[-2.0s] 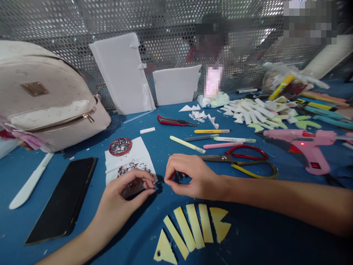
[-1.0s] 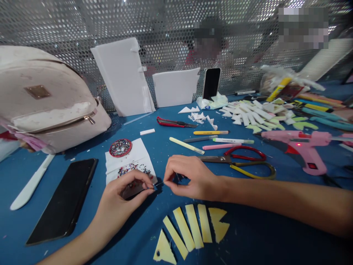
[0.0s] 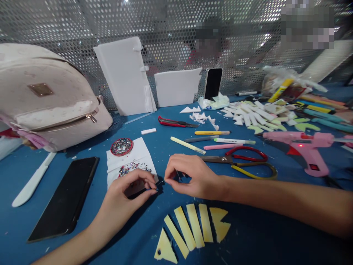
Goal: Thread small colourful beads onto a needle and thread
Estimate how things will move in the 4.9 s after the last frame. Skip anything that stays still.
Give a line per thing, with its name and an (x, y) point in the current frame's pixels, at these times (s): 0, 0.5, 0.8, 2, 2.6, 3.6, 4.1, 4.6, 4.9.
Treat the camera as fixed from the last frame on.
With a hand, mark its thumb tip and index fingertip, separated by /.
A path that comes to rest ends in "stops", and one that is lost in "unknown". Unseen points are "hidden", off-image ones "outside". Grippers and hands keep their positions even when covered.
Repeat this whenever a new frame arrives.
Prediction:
needle and beaded thread: (164, 182) (164, 182) (164, 182) (164, 181) (163, 181) (164, 186) (163, 188) (161, 195) (171, 184)
left hand: (154, 188)/(154, 188) (154, 188)/(154, 192) (154, 188)/(154, 191) (154, 187)/(155, 189) (153, 188)/(154, 191) (152, 187)/(156, 190) (152, 186)/(156, 191) (156, 190)/(157, 192) (157, 191)/(165, 190)
right hand: (168, 179)/(170, 182) (168, 179)/(170, 182) (168, 178)/(170, 183) (168, 178)/(170, 181) (168, 178)/(169, 181) (168, 184)/(169, 188) (167, 187)/(165, 189) (164, 194)/(163, 194) (171, 181)/(171, 180)

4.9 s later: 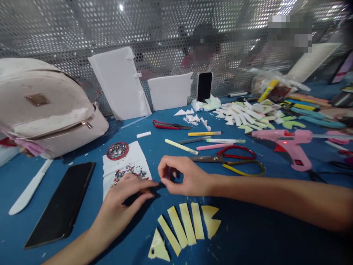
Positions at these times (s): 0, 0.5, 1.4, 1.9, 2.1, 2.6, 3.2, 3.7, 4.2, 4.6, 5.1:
needle and beaded thread: (164, 184) (173, 185) (170, 185) (169, 196) (169, 197) (161, 200) (156, 196) stops
left hand: (151, 192)/(158, 190) (149, 199)/(158, 203) (139, 189)/(141, 203) (145, 198)/(143, 217) (147, 203)/(144, 220) (152, 206)/(153, 219) (125, 172)/(131, 169) (116, 172)/(118, 174) (116, 170)/(121, 172) (117, 172)/(120, 173) (115, 170)/(119, 173)
right hand: (164, 181)/(163, 180) (163, 160)/(165, 162) (165, 160)/(159, 169) (162, 190)/(168, 193) (158, 214)/(159, 200) (158, 199)/(158, 197) (157, 194)/(158, 193) stops

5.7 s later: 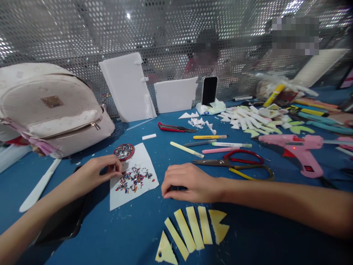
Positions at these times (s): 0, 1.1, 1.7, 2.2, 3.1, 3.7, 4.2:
needle and beaded thread: (163, 199) (167, 184) (167, 185) (167, 184) (166, 186) (161, 199) (164, 208)
left hand: (120, 171)/(118, 175) (149, 195)/(146, 192) (149, 194)/(146, 190) (148, 193)/(146, 190) (148, 193)/(147, 190) (154, 198)/(154, 203) (164, 204)/(158, 211)
right hand: (164, 197)/(166, 199) (170, 181)/(173, 186) (170, 181)/(174, 186) (171, 180)/(174, 186) (170, 182)/(174, 188) (164, 196)/(166, 197) (166, 206)/(166, 204)

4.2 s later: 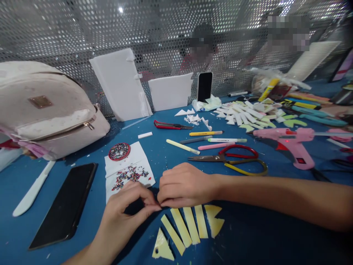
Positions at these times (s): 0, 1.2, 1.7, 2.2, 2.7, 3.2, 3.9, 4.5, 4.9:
needle and beaded thread: (160, 205) (159, 184) (156, 184) stops
left hand: (160, 201)/(154, 209) (150, 217)/(159, 225) (115, 173)/(118, 178) (115, 176)/(118, 181) stops
right hand: (161, 203)/(162, 201) (161, 172)/(161, 175) stops

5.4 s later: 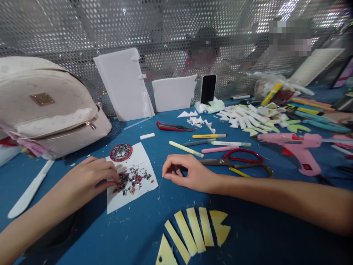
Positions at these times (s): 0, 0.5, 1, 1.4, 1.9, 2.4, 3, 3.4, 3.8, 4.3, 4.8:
left hand: (113, 180)/(118, 184) (115, 180)/(117, 184) (112, 180)/(114, 184) (116, 180)/(113, 185) (116, 178)/(118, 183) (120, 180)/(121, 183) (121, 181)/(120, 183) (121, 181)/(120, 185) (121, 181)/(120, 185) (120, 179)/(119, 184) (136, 189)/(136, 194)

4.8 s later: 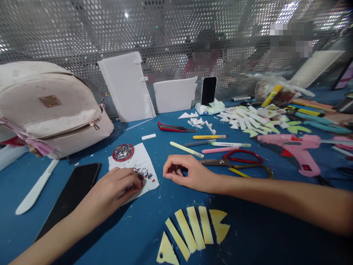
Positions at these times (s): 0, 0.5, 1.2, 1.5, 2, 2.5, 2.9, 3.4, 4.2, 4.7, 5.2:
left hand: (138, 188)/(137, 193) (130, 181)/(132, 186) (121, 178)/(124, 182) (122, 178)/(124, 182) (122, 178)/(124, 182) (124, 179)/(126, 183) (124, 179)/(123, 184) (125, 179)/(124, 183) (126, 179)/(126, 184) stops

